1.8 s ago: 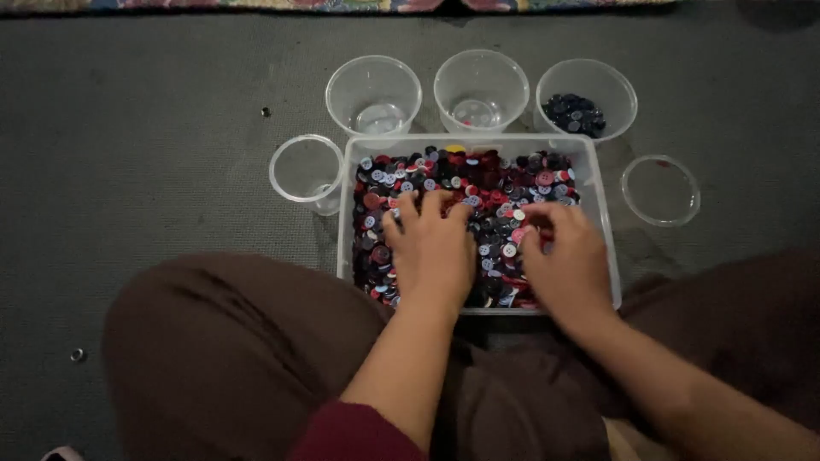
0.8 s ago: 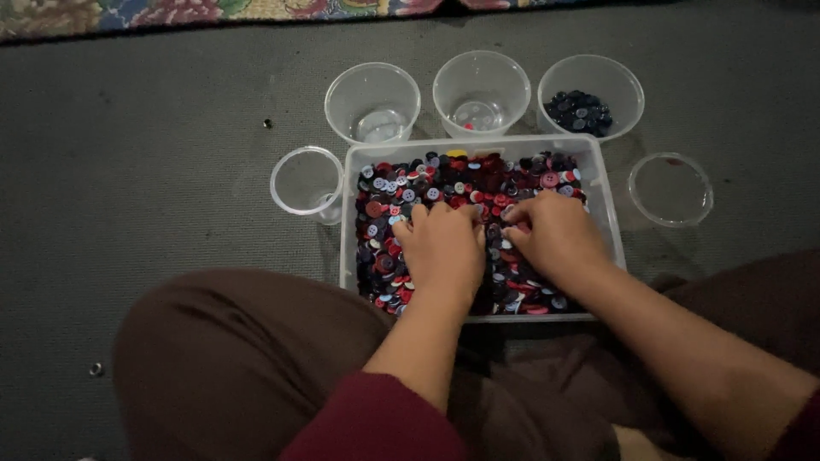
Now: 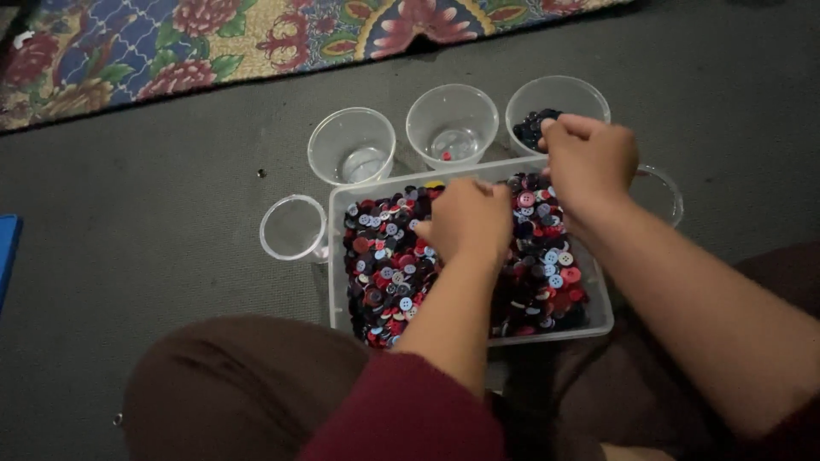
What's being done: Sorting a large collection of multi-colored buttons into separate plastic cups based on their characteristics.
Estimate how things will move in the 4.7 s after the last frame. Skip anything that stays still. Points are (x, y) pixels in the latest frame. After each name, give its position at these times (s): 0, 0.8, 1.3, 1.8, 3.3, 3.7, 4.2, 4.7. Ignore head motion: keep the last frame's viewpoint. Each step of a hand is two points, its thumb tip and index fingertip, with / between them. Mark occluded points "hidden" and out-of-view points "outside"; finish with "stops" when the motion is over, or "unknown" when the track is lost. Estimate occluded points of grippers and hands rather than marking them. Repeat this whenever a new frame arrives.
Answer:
left hand: (496, 193)/(497, 204) (425, 223)/(417, 209) (423, 226)/(416, 221) (446, 218)/(441, 207) (466, 218)/(465, 212) (512, 136)/(515, 140) (493, 251)/(482, 216) (454, 253)/(445, 242)
right hand: (552, 129)/(552, 126) (485, 217)/(491, 187) (466, 247)/(452, 241) (484, 212)/(483, 196) (545, 121)/(556, 101) (534, 208)/(535, 172) (502, 250)/(507, 212) (509, 256)/(501, 239)

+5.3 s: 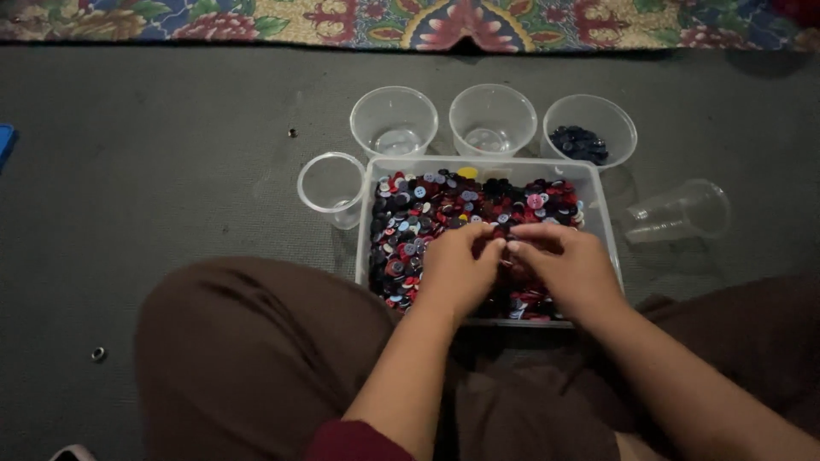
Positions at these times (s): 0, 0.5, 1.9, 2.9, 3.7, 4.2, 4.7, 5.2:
clear plastic drinking cup: (680, 213) (680, 213) (677, 201) (641, 194) (656, 195) stops
left hand: (497, 245)/(493, 237) (499, 240)/(497, 233) (567, 160)/(553, 169) (501, 236)/(494, 224) (451, 252)/(438, 227) (504, 274)/(450, 236) (456, 239)/(443, 214) (487, 250)/(481, 230)
right hand: (506, 255)/(506, 237) (524, 247)/(519, 233) (636, 213)/(670, 181) (612, 229)/(614, 191) (533, 270)/(542, 246) (480, 286)/(500, 264) (536, 248)/(534, 226) (519, 260)/(518, 240)

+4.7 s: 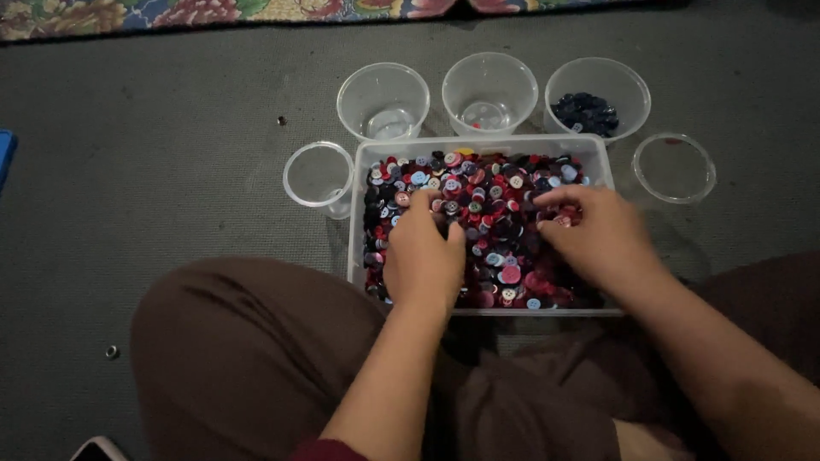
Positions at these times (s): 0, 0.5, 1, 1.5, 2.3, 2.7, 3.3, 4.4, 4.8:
left hand: (454, 230)/(439, 202) (488, 239)/(481, 218) (497, 233)/(507, 219) (512, 234)/(507, 225) (530, 209)/(528, 198) (522, 202)/(531, 194) (579, 118)/(541, 111) (521, 185)/(522, 176) (512, 193)/(513, 178)
right hand: (544, 232)/(541, 208) (526, 246)/(524, 224) (556, 208)/(554, 202) (575, 150)/(569, 145) (541, 202)/(537, 185) (604, 128)/(595, 116) (538, 242)/(534, 219) (556, 188)/(561, 183) (594, 120)/(588, 117)

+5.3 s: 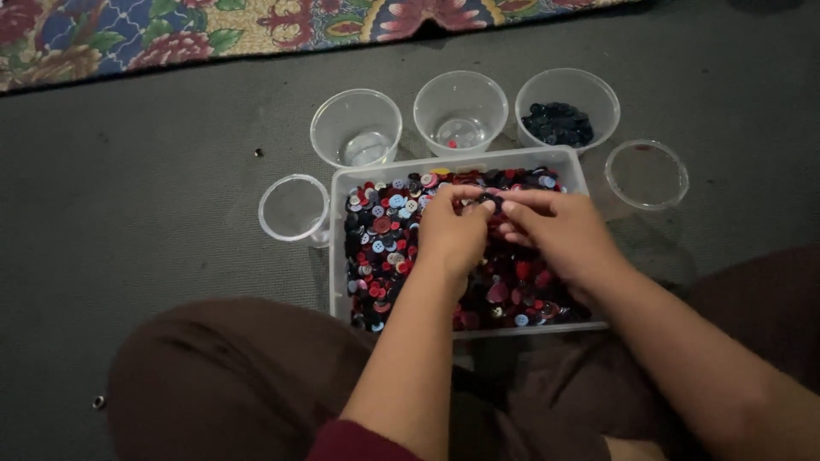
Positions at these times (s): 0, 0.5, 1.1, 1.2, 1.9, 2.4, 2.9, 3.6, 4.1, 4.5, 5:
left hand: (493, 208)/(485, 198) (506, 219)/(507, 207) (450, 198)/(447, 200) (454, 206)/(450, 205) (432, 258)/(423, 264) (482, 257)/(484, 254) (402, 243)/(392, 222) (419, 255)/(386, 220) (484, 236)/(461, 201) (444, 285)/(397, 252) (454, 233)/(431, 205)
right hand: (510, 207)/(502, 196) (513, 202)/(517, 191) (521, 182)/(515, 165) (490, 229)/(488, 204) (483, 311)/(491, 300) (498, 270)/(496, 246) (590, 119)/(634, 79) (524, 271)/(535, 241) (483, 268)/(472, 232) (505, 310)/(524, 266) (506, 259)/(504, 230)

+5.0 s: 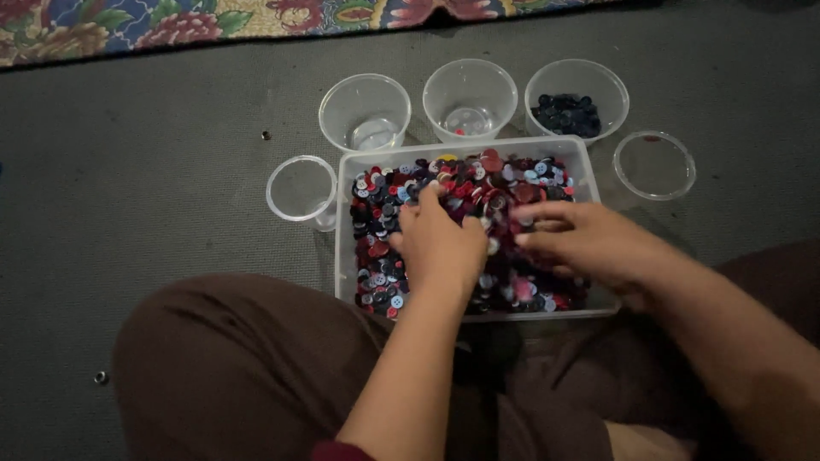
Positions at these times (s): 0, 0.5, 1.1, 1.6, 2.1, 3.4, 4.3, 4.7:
left hand: (466, 218)/(443, 191) (463, 204)/(453, 181) (459, 210)/(453, 201) (453, 210)/(456, 196) (482, 199)/(483, 199) (446, 256)/(451, 242) (501, 221)/(499, 217) (499, 231)/(498, 222)
right hand: (518, 243)/(515, 216) (516, 206)/(518, 189) (499, 210)/(493, 191) (495, 209)/(494, 200) (548, 131)/(543, 144) (541, 269)/(518, 256) (523, 239)/(532, 233) (574, 139)/(568, 134)

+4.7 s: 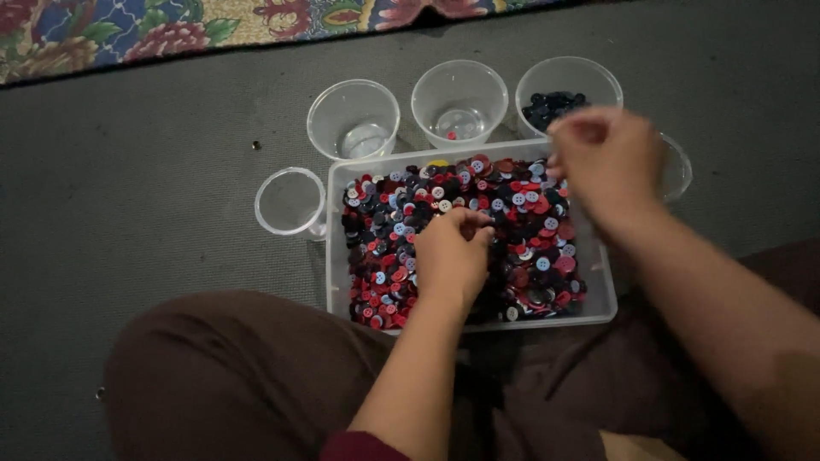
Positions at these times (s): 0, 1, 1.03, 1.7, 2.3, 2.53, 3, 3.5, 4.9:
left hand: (488, 236)/(487, 226) (504, 245)/(498, 232) (504, 244)/(498, 231) (507, 231)/(503, 221) (496, 240)/(492, 232) (496, 244)/(490, 233) (484, 269)/(476, 257) (489, 272)/(478, 261) (428, 220)/(418, 204)
right hand: (559, 139)/(553, 135) (560, 137)/(556, 132) (565, 131)/(562, 128) (565, 134)/(570, 135) (564, 111)/(556, 107) (506, 81)/(502, 67) (487, 200)/(479, 189) (465, 137)/(486, 146) (461, 146)/(477, 138)

